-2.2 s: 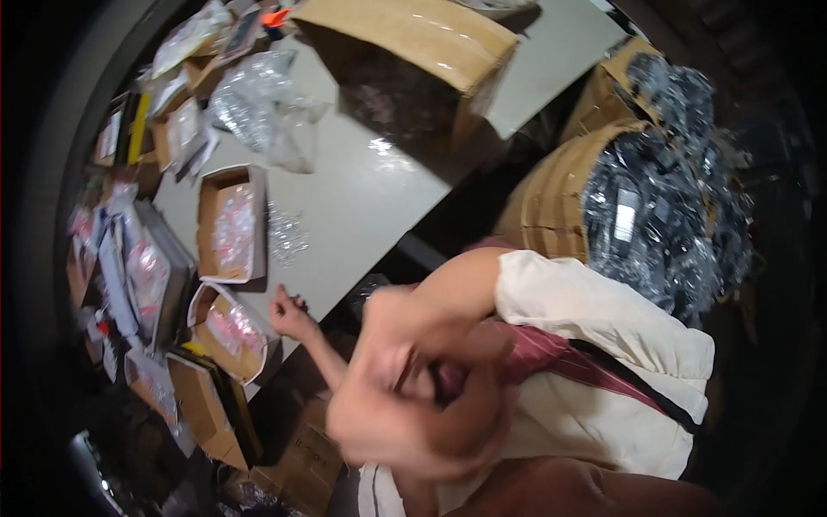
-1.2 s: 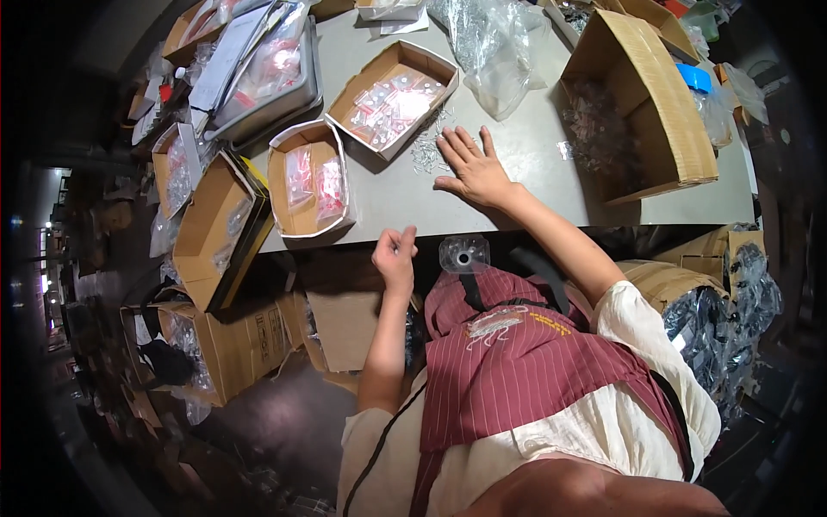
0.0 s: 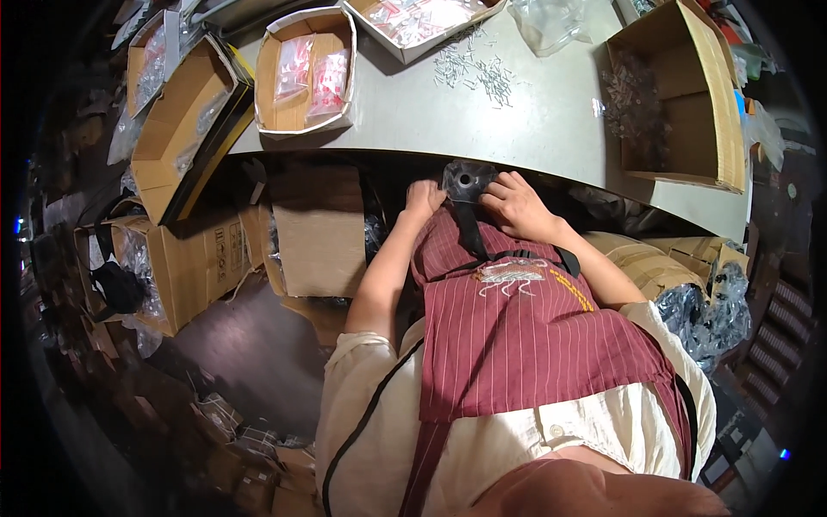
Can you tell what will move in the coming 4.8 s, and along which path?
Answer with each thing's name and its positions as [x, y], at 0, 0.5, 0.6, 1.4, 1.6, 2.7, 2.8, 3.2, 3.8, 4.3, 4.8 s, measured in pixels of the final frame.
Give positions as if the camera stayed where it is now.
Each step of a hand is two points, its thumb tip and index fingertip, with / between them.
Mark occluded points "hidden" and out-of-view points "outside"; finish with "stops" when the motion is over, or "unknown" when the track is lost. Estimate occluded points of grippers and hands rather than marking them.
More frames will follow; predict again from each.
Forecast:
left hand: [445, 191]/[435, 193] [436, 180]/[429, 173] [444, 182]/[435, 177] [480, 195]/[475, 188] [482, 201]/[477, 189] [481, 190]/[474, 185] stops
right hand: [500, 216]/[486, 202] [493, 208]/[489, 200] [492, 208]/[489, 201] [493, 213]/[492, 206] [495, 213]/[492, 204] [449, 137]/[473, 85] [453, 141]/[476, 90] [470, 167]/[486, 114] [507, 141]/[518, 105] [523, 130]/[521, 113] [512, 132]/[514, 124]

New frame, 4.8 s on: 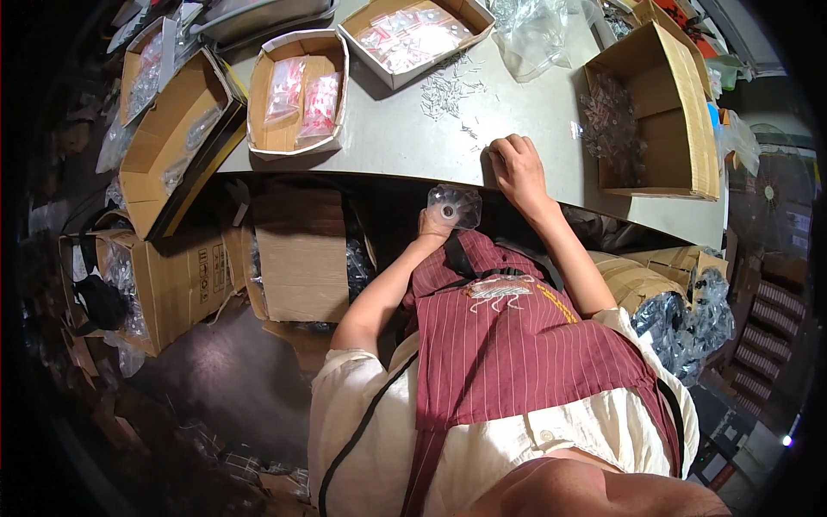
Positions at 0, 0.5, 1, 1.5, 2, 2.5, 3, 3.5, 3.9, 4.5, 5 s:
right hand: [494, 155]/[496, 148] [505, 158]/[506, 150] [508, 162]/[487, 139] [528, 159]/[512, 133] [502, 165]/[496, 143] [475, 206]/[461, 195] [481, 154]/[477, 144] [478, 140]/[477, 132] [488, 142]/[484, 136] [493, 141]/[494, 139] [485, 124]/[485, 121]

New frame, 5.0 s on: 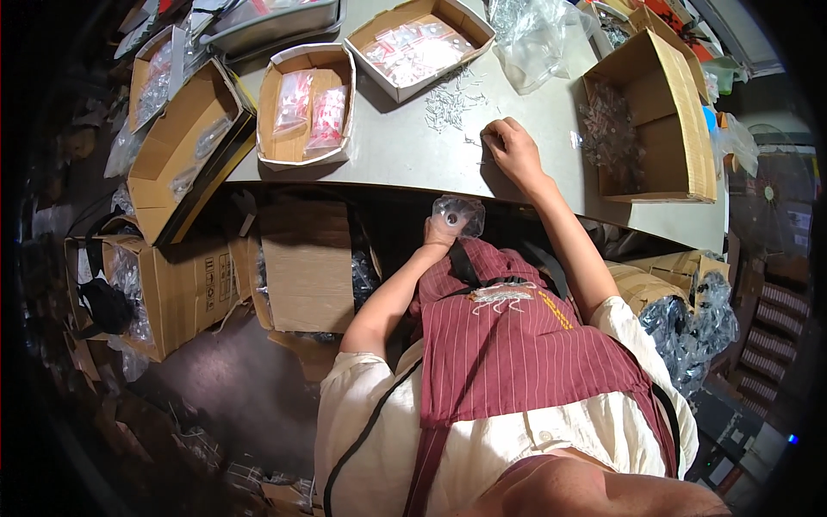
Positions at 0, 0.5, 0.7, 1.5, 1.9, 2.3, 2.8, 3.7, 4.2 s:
right hand: [487, 136]/[487, 133] [486, 143]/[491, 139] [499, 143]/[497, 139] [504, 162]/[488, 144] [507, 165]/[491, 147] [500, 169]/[482, 153] [491, 166]/[483, 155] [504, 142]/[492, 119] [483, 190]/[463, 175]

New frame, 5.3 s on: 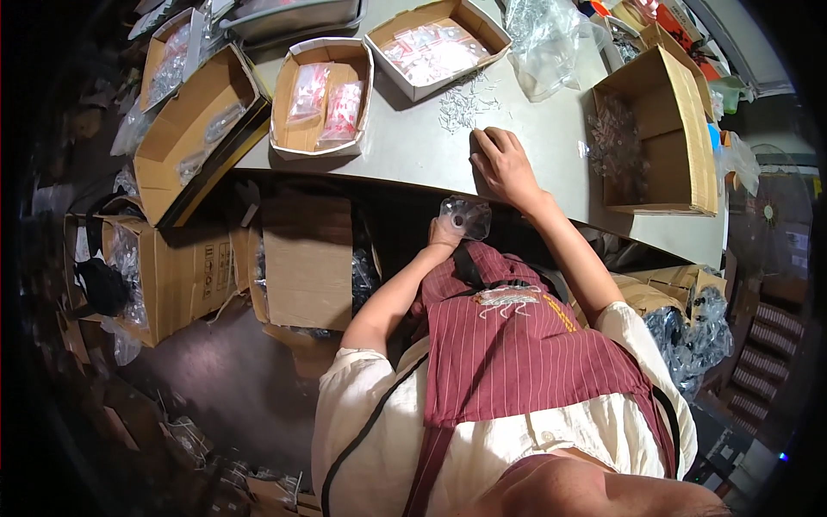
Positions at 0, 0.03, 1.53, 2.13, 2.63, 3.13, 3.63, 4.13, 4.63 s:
small clear zip bag: hidden hidden hidden hidden [426, 238] [435, 204] [491, 212] [524, 178] [514, 196]
left hand: [466, 218]/[462, 213] [466, 218]/[462, 213] [465, 217]/[461, 212] [471, 214]/[465, 211] [443, 231]/[429, 237] [478, 213]/[450, 205] [524, 239]/[509, 200] [513, 173]/[509, 162] [509, 184]/[502, 186]
right hand: [479, 158]/[479, 132] [478, 157]/[478, 131] [477, 158]/[476, 152] [488, 195]/[487, 191] [494, 191]/[490, 188] [502, 197]/[491, 182] [512, 228]/[516, 209] [538, 176]/[539, 157] [520, 190]/[518, 188]

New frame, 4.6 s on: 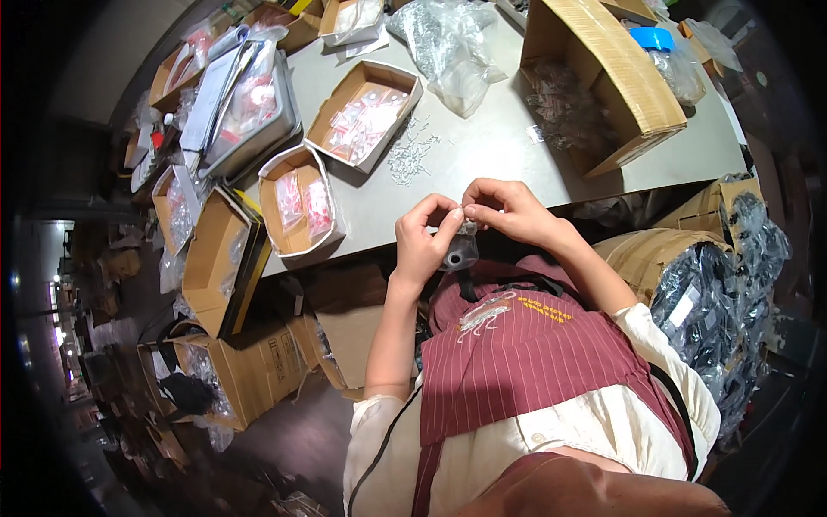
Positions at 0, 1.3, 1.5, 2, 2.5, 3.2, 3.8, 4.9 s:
small clear zip bag with red strip: hidden hidden hidden [360, 107] [427, 152] [460, 204] [466, 209] [460, 228]
left hand: [456, 212]/[453, 216] [389, 123]/[378, 116] [382, 118]/[357, 116] [359, 106]/[360, 117] [424, 154]/[433, 169] [454, 197]/[451, 199] [461, 201]/[450, 207] [460, 222]/[459, 230]
right hand: [468, 213]/[469, 211] [490, 173]/[487, 171] [483, 196]/[478, 191] [488, 195]/[481, 188] [484, 172]/[472, 169] [467, 208]/[467, 207] [463, 221]/[471, 220] [465, 237]/[478, 237]

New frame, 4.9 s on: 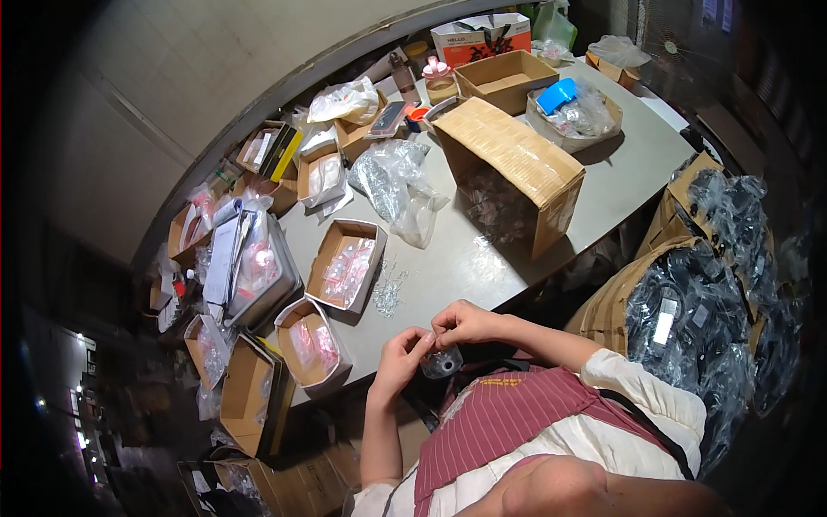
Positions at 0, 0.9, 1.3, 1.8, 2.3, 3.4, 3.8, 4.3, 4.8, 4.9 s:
small clear zip bag with red strip: [433, 340] [427, 339] [432, 337] [435, 339] [433, 339] [438, 333] [436, 323] [439, 334] stops
left hand: [431, 335]/[434, 342] [427, 336]/[428, 340] [428, 335]/[428, 337] [433, 337]/[432, 341] [430, 341]/[425, 344] [432, 337]/[425, 342] [441, 336]/[428, 317] [441, 337]/[435, 328] [438, 334]/[443, 329] [437, 333]/[444, 328]
right hand: [437, 346]/[449, 343] [431, 341]/[439, 333] [435, 338]/[438, 329] [441, 339]/[443, 329] [436, 338]/[442, 329] [439, 326]/[444, 319] [440, 320]/[441, 312] [452, 332]/[442, 328] [447, 335]/[444, 327] [446, 334]/[445, 329]

